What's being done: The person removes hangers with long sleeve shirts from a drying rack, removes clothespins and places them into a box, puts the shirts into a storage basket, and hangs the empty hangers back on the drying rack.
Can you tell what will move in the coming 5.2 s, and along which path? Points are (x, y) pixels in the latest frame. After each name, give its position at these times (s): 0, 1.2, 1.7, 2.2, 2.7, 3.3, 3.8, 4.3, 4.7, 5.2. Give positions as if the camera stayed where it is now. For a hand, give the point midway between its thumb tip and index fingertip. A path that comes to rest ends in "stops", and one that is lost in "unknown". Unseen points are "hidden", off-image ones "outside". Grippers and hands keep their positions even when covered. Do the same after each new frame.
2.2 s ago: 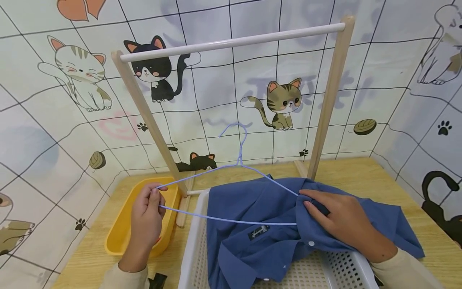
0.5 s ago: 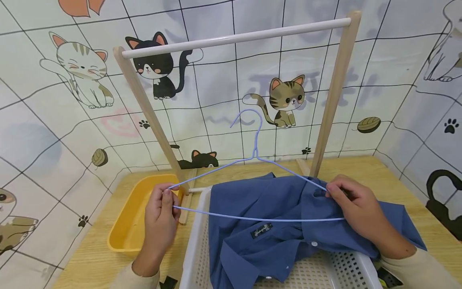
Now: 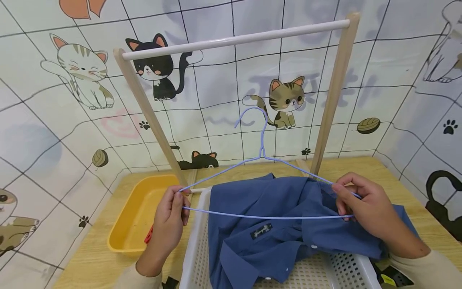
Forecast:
light blue wire hanger: (263, 182) (285, 155) (287, 154) (288, 152) (285, 153) stops
left hand: (189, 194) (222, 189) (221, 190) (219, 187) (218, 188) (216, 188) (217, 188) (226, 192) (231, 197) (230, 191)
right hand: (338, 191) (353, 178) (355, 176) (355, 174) (351, 176) stops

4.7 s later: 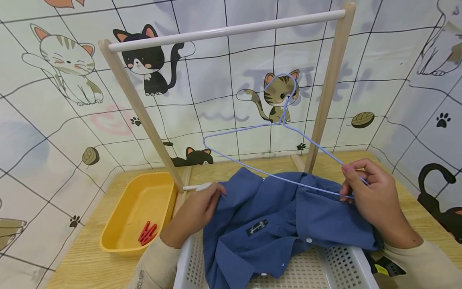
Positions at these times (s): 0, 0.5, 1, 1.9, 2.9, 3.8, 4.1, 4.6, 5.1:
left hand: (226, 194) (224, 188) (220, 190) (217, 185) (238, 221) (231, 192) (233, 185) (232, 185) (232, 173)

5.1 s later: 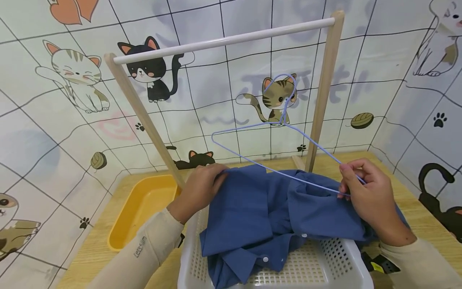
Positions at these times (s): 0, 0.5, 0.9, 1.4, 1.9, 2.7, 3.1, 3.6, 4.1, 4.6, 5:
light blue wire hanger: (282, 147) (283, 146) (285, 145) (288, 143) (297, 138) (297, 139) (298, 140) (301, 139) (312, 131) (318, 125) (311, 129)
blue long sleeve shirt: (279, 218) (290, 222) (292, 223) (292, 222) (296, 225) (297, 219) (299, 217) (298, 215) (302, 204) (297, 202) (294, 230)
left hand: (232, 175) (245, 218) (236, 235) (244, 238) (301, 195) (298, 185) (293, 179) (294, 176) (299, 162) (278, 143) (279, 207)
right hand: (344, 170) (347, 169) (351, 168) (354, 166) (362, 161) (361, 161) (361, 162) (363, 160) (372, 157) (378, 155) (372, 158)

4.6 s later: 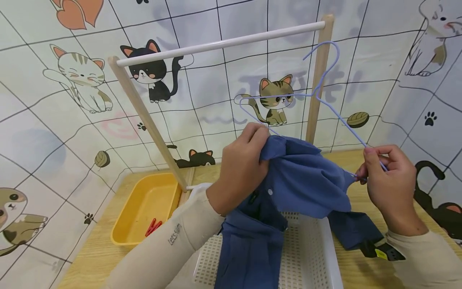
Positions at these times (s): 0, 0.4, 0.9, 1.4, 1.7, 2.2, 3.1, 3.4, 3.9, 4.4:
light blue wire hanger: (311, 124) (305, 127) (302, 130) (302, 130) (304, 129) (306, 128) (301, 131) (299, 133) (300, 133) (304, 132)
blue long sleeve shirt: (289, 197) (286, 224) (291, 227) (289, 224) (286, 217) (283, 218) (278, 216) (278, 216) (278, 215) (279, 213)
left hand: (271, 141) (273, 202) (284, 242) (283, 223) (282, 211) (291, 207) (260, 178) (259, 178) (259, 169) (262, 156)
right hand: (368, 153) (362, 155) (359, 156) (359, 156) (362, 155) (364, 155) (358, 156) stops

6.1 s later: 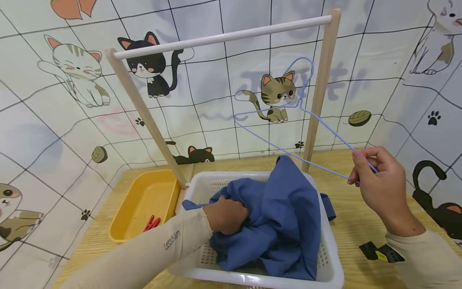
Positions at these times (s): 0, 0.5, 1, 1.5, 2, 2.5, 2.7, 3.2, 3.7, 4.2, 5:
light blue wire hanger: (299, 134) (301, 132) (300, 130) (299, 133) (297, 133) (296, 134) (295, 134) (294, 136) (290, 138) stops
blue long sleeve shirt: (270, 222) (270, 223) (269, 224) (270, 227) (271, 226) (270, 225) (270, 227) (276, 226) (276, 226) (273, 231) (268, 229)
left hand: (243, 223) (249, 211) (293, 175) (296, 187) (292, 181) (287, 179) (278, 185) (279, 224) (276, 231) (274, 232) (287, 200)
right hand: (357, 157) (360, 156) (361, 153) (357, 154) (353, 154) (351, 155) (350, 155) (348, 158) (346, 161) stops

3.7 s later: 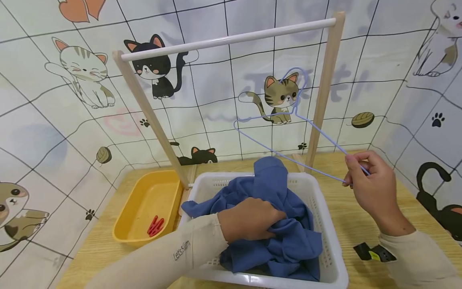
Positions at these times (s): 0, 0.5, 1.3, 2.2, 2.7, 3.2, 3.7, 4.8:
light blue wire hanger: (294, 139) (290, 141) (293, 140) (295, 138) (294, 139) (293, 139) (297, 136) (301, 93)
blue long sleeve shirt: (279, 227) (276, 232) (272, 230) (271, 236) (270, 241) (268, 240) (268, 232) (263, 230)
left hand: (280, 232) (278, 233) (290, 201) (293, 204) (296, 218) (298, 220) (250, 203) (214, 224)
right hand: (350, 162) (347, 163) (349, 162) (351, 161) (350, 162) (350, 162) (359, 160) (373, 119)

